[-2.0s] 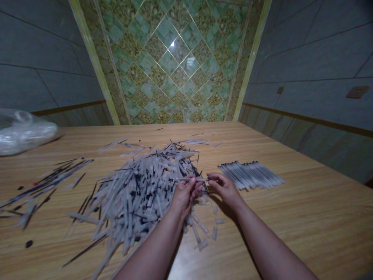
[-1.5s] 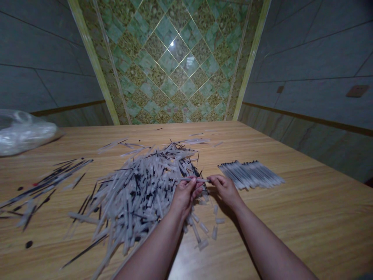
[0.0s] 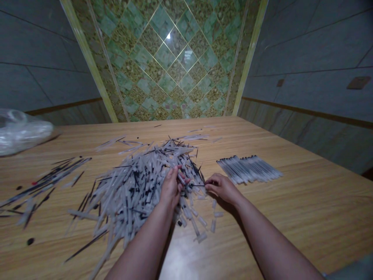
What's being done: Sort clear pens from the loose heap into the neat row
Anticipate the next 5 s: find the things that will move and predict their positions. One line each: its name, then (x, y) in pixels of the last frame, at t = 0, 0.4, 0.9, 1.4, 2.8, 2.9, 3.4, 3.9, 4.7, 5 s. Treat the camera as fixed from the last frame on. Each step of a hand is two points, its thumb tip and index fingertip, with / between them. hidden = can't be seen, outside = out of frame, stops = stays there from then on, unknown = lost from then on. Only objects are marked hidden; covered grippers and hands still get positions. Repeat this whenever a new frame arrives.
clear pen: (176, 171) (176, 172) (179, 174) (199, 180) (202, 181) (202, 181) (210, 164) (251, 171) hidden hidden
left hand: (178, 166)/(181, 167) (178, 167)/(181, 167) (183, 169)/(189, 168) (203, 180)/(203, 183) (204, 183)/(201, 192) (203, 182)/(202, 191) (195, 174)/(197, 177) (184, 170)/(185, 169) (179, 174)/(179, 171) (183, 169)/(179, 171)
right hand: (206, 186)/(205, 186) (196, 198)/(194, 196) (200, 194)/(199, 192) (218, 167)/(217, 165) (212, 175)/(211, 178) (212, 175)/(211, 178) (228, 162)/(226, 161) (253, 169)/(253, 166) (211, 177)/(206, 175) (209, 178)/(205, 176)

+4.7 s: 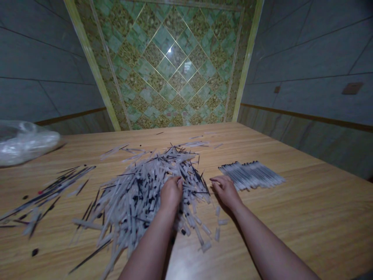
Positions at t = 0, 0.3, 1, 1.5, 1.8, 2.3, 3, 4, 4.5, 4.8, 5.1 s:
clear pen: hidden hidden (185, 176) (196, 179) (189, 176) (180, 174) stops
left hand: (183, 180)/(183, 178) (186, 175)/(182, 177) (189, 177)/(189, 174) (198, 179)/(198, 177) (195, 176)/(195, 176) (183, 174)/(183, 174) stops
right hand: (214, 183)/(210, 181) (213, 184)/(208, 182) (213, 181)/(209, 177) (215, 179)/(211, 179) (213, 185)/(211, 183) (221, 178)/(219, 177) (226, 173)/(226, 172) (208, 193)/(205, 191) (202, 195)/(198, 193) (197, 195)/(193, 193) (197, 195)/(193, 195)

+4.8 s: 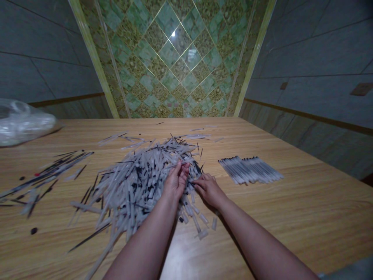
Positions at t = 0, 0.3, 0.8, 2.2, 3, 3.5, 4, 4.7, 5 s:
clear pen: (180, 165) (181, 164) (183, 165) (193, 170) stops
left hand: (182, 164)/(182, 164) (183, 164)/(183, 164) (184, 165)/(184, 165) (193, 170)/(193, 168) (196, 171)/(195, 169) stops
right hand: (195, 187)/(191, 184) (196, 186)/(192, 186) (195, 189)/(191, 188) (209, 172)/(208, 168) (209, 172)/(208, 169) (215, 169)/(210, 171) (212, 172)/(209, 168) stops

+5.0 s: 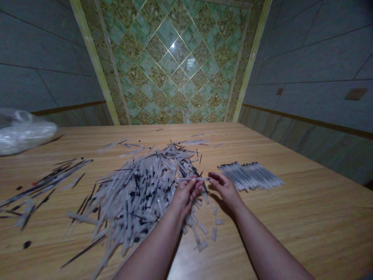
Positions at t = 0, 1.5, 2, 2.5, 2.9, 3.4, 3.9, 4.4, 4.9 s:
clear pen: (192, 179) (187, 181) (195, 181) (202, 185) stops
left hand: (196, 180)/(196, 178) (193, 180)/(194, 181) (198, 183)/(198, 183) (202, 188)/(203, 190) (201, 188)/(203, 190) (201, 189)/(201, 197) (201, 189)/(201, 196) (200, 192)/(200, 198) (207, 192)/(202, 199)
right hand: (211, 180)/(209, 175) (210, 181)/(208, 179) (215, 179)/(213, 175) (215, 178)/(211, 173) (214, 179)/(210, 175) (212, 181)/(209, 180) stops

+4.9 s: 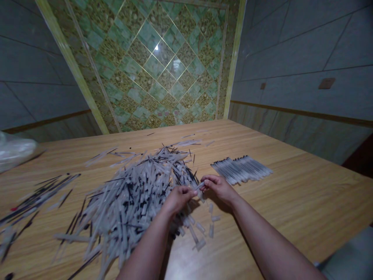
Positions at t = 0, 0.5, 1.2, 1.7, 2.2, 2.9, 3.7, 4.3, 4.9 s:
clear pen: (197, 188) (198, 186) (237, 174) (233, 176) (234, 175) hidden hidden hidden hidden
clear pen barrel: hidden hidden hidden hidden hidden hidden (185, 183) (182, 194) (173, 187)
left hand: (200, 191)/(197, 198) (199, 187)/(200, 196) (189, 177)/(192, 175) (185, 175)/(188, 174) (185, 175)/(188, 174) (177, 172)/(180, 171) (190, 177)/(195, 176) (184, 190)/(190, 192) (178, 185)/(181, 188)
right hand: (205, 181)/(201, 181) (205, 179)/(201, 179) (241, 173)/(240, 170) (237, 183)/(239, 180) (240, 187)/(246, 188) (210, 191)/(210, 189) (201, 203)/(204, 204) (200, 202)/(202, 205) (199, 172)/(199, 174)

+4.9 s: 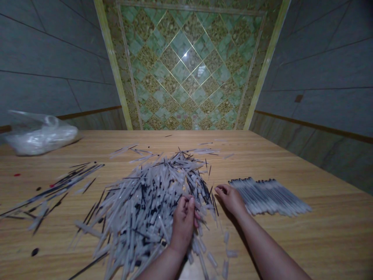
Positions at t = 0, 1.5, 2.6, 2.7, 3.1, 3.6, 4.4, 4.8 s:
clear pen barrel: (188, 201) (185, 189) (183, 187) (183, 185) (188, 184) (190, 186) (183, 183) (184, 183)
thin black pen refill: hidden (210, 173) (213, 179) (213, 179) (211, 177) (211, 181) hidden hidden
small black pen end cap: hidden (186, 257) (186, 257) (186, 257) (186, 257) (186, 257) (186, 257) (197, 217)
left hand: (194, 201)/(196, 203) (191, 186)/(192, 186) (183, 185)/(184, 185) (183, 185)/(184, 184) (187, 187)/(187, 186) (190, 186)/(190, 185) (184, 181)/(185, 181) (185, 183)/(186, 181)
right hand: (216, 188)/(215, 189) (207, 187)/(209, 178) (216, 179)/(216, 177) (215, 179)/(215, 177) (212, 180)/(210, 179) (208, 183)/(211, 167) (187, 257)/(184, 250) (190, 246)/(184, 247)

